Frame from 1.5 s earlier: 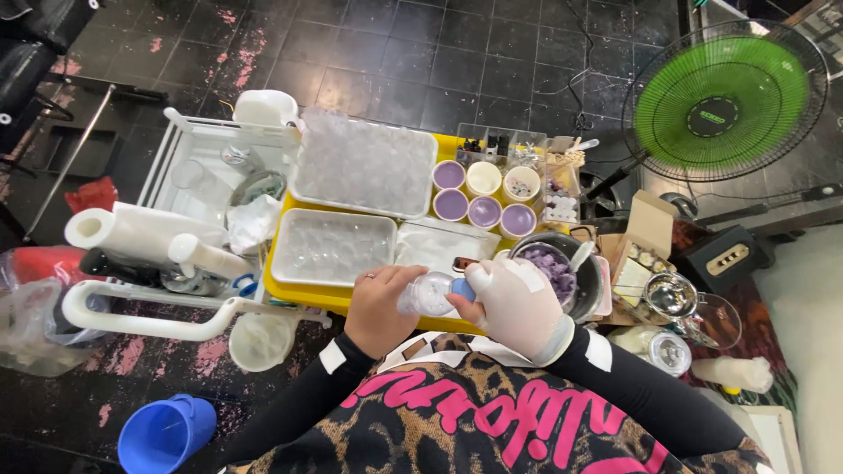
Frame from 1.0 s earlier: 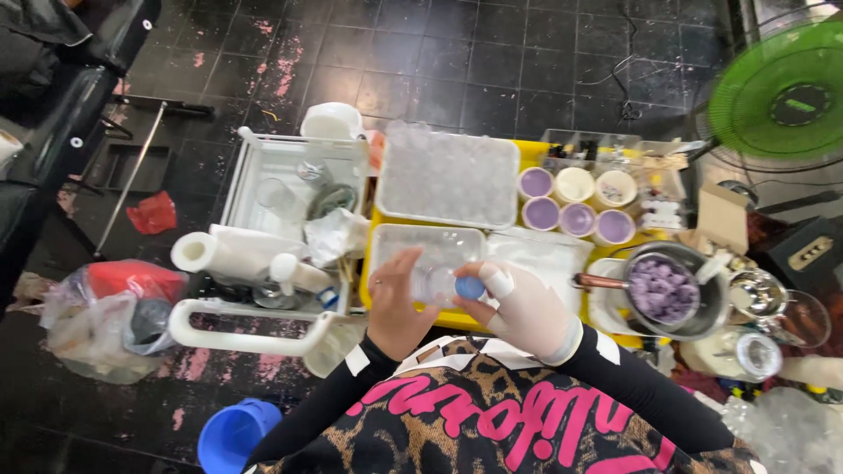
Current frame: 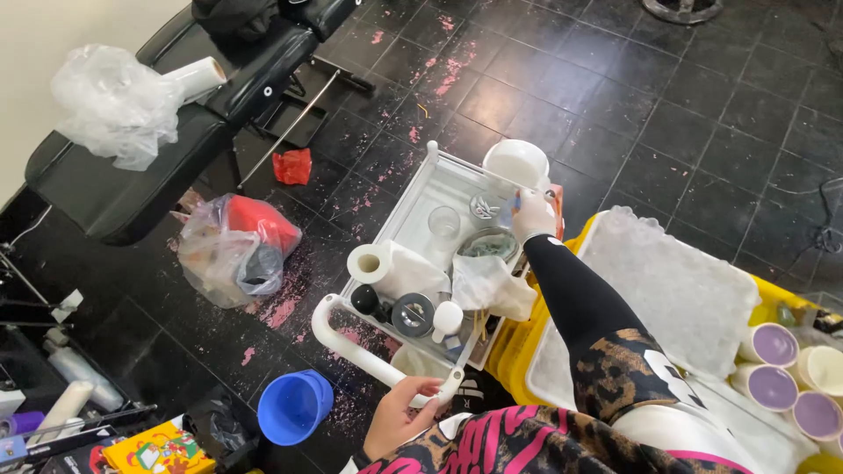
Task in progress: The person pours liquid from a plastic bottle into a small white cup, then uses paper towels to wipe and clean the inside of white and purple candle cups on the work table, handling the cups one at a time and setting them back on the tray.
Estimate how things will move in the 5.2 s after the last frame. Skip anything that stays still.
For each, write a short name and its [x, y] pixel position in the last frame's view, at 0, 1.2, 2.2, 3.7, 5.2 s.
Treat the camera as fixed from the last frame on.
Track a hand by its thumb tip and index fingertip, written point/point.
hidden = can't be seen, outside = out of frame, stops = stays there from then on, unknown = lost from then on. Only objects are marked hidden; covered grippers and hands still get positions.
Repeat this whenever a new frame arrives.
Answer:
paper towel roll: [399, 271] [394, 257] [656, 435] [615, 426] [580, 411]
paper towel sheet: hidden hidden hidden [648, 364] [615, 416]
left hand: [435, 402]/[438, 381] [430, 381]/[432, 364] [589, 399]/[590, 274] [598, 335]/[574, 276] [554, 324]/[554, 292]
right hand: [514, 208]/[519, 196] [402, 261]/[384, 246] [632, 402]/[651, 353] [684, 314]/[657, 304] [644, 359]/[598, 339]

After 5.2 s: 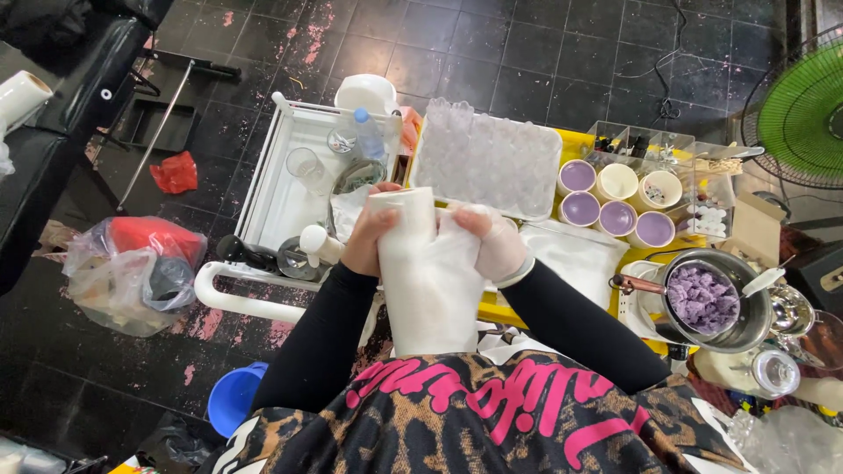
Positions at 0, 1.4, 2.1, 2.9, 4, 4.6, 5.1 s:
paper towel roll: [414, 270] [402, 220] [395, 235] [225, 219] [244, 189] [307, 177] [307, 177]
paper towel sheet: [457, 270] [455, 287] [465, 281] [304, 251] [332, 218] [353, 211] [451, 257]
left hand: [390, 213]/[397, 191] [400, 218]/[389, 214] [383, 237]/[389, 216] [320, 243]/[259, 228] [259, 302]/[223, 292] [350, 256]/[282, 219] [407, 234]/[410, 233]
right hand: [461, 213]/[428, 212] [425, 294]/[440, 239] [471, 270]/[437, 257] [262, 259]/[230, 167] [265, 206]/[264, 153] [362, 184]/[366, 153] [495, 217]/[487, 188]

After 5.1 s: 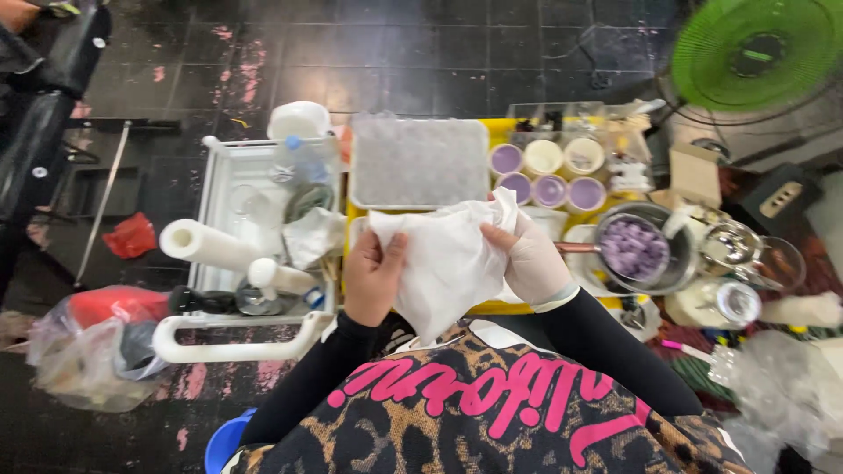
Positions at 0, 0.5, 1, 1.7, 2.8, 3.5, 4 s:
paper towel sheet: [443, 263] [523, 279] [496, 279] [548, 270] [539, 292] [531, 292] [528, 303]
left hand: [400, 237]/[403, 237] [472, 255]/[473, 233] [432, 258]/[443, 240] [500, 246]/[501, 250] [489, 227]/[480, 255] [527, 275]/[538, 222] [521, 290]/[535, 265]
right hand: [487, 226]/[482, 197] [574, 278]/[560, 258] [591, 294]/[587, 288] [627, 298]/[620, 207] [587, 281]/[581, 278] [644, 271]/[647, 255] [716, 225]/[723, 228]

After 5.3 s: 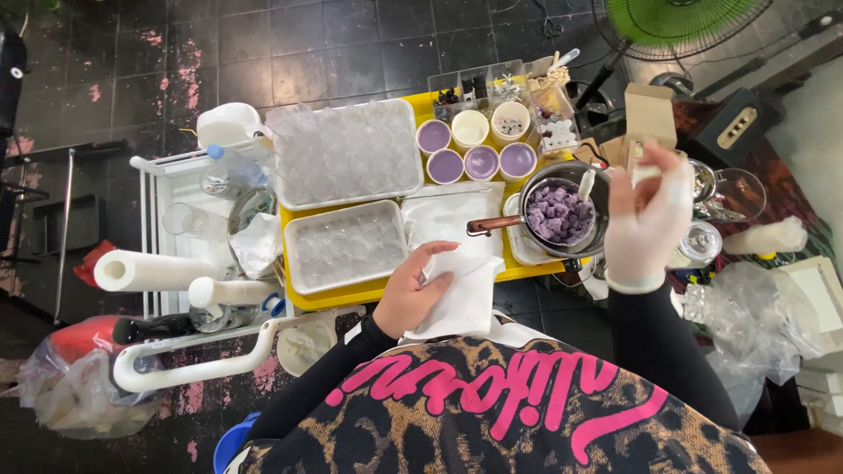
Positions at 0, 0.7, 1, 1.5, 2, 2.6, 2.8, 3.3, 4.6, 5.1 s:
paper towel sheet: [461, 292] [440, 291] [450, 289] [461, 285] [460, 293] [420, 261] [421, 268] [401, 270] [421, 266] [424, 273]
small clear cup: hidden hidden hidden hidden [305, 234] [395, 284] [397, 289] hidden [405, 279] [393, 277]
left hand: [450, 278]/[454, 248] [342, 238]/[315, 228] [319, 250]/[293, 237] [323, 243]/[301, 236] [320, 237]/[294, 230] [418, 285]/[405, 267] [414, 283]/[400, 271] [410, 297]/[402, 277] [419, 291]/[408, 274] [416, 295]/[415, 277]
right hand: [605, 175]/[634, 156] [451, 278]/[446, 269] [461, 282]/[455, 277] [479, 280]/[475, 272] [473, 289]/[471, 280] [436, 265]/[415, 256] [424, 278]/[416, 268] [431, 280]/[413, 250] [433, 273]/[419, 259] [428, 284]/[417, 274]

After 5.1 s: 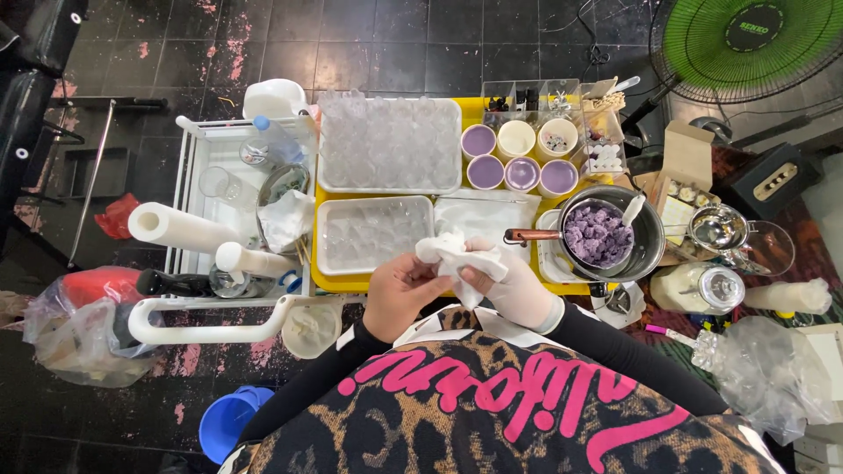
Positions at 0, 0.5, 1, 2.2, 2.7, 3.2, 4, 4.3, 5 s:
paper towel sheet: [458, 261] [453, 256] [446, 258] [452, 276] [449, 263] [465, 248] [473, 245] [475, 243] [439, 226]
small clear cup: [427, 261] hidden hidden hidden hidden [328, 230] hidden hidden hidden
left hand: [446, 281]/[447, 264] [432, 266]/[445, 263] [434, 266]/[441, 260] [450, 301]/[449, 275] [445, 289]/[440, 264] [346, 226]/[331, 213] [364, 218]/[359, 219] [378, 215]/[371, 215] [416, 242]/[414, 237]
right hand: [462, 272]/[451, 262] [454, 286]/[460, 274] [457, 288]/[449, 272] [472, 298]/[455, 289] [467, 288]/[448, 274] [480, 268]/[469, 258] [482, 262]/[478, 263] [480, 259]/[474, 262] [445, 252]/[439, 239]

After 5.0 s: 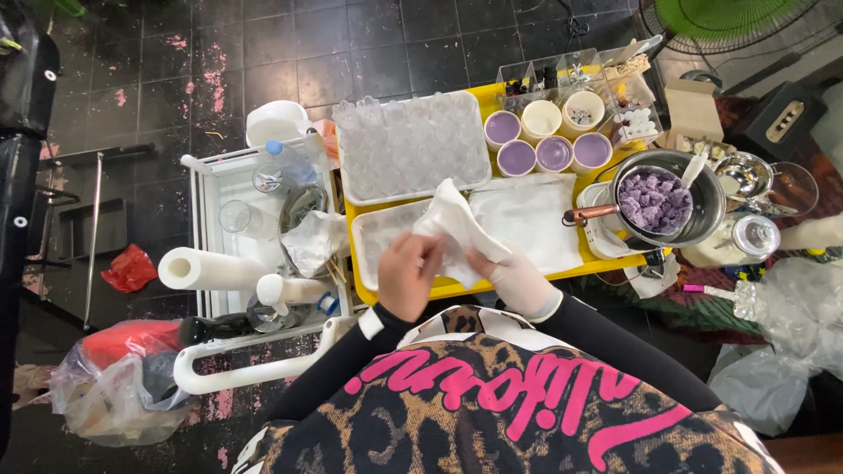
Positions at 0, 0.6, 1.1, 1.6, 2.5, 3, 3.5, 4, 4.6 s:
paper towel sheet: [458, 230] [465, 254] [479, 235] [457, 275] [470, 278] [466, 298] [456, 282] [454, 283] [464, 291]
small clear cup: [429, 250] [444, 269] [443, 256] [440, 272] [446, 274] hidden hidden hidden [438, 277]
left hand: [440, 251]/[437, 246] [456, 270]/[454, 252] [457, 267]/[445, 244] [439, 271]/[445, 263] [455, 285]/[445, 266] [443, 280]/[448, 277] [424, 256]/[445, 265] [430, 253]/[446, 265] [443, 277]/[437, 262]
right hand: [469, 255]/[460, 243] [466, 259]/[455, 245] [488, 255]/[486, 241] [464, 295]/[458, 277] [472, 272]/[452, 265] [480, 304]/[467, 294] [467, 294]/[448, 277] [464, 297]/[454, 279] [465, 287]/[447, 285]

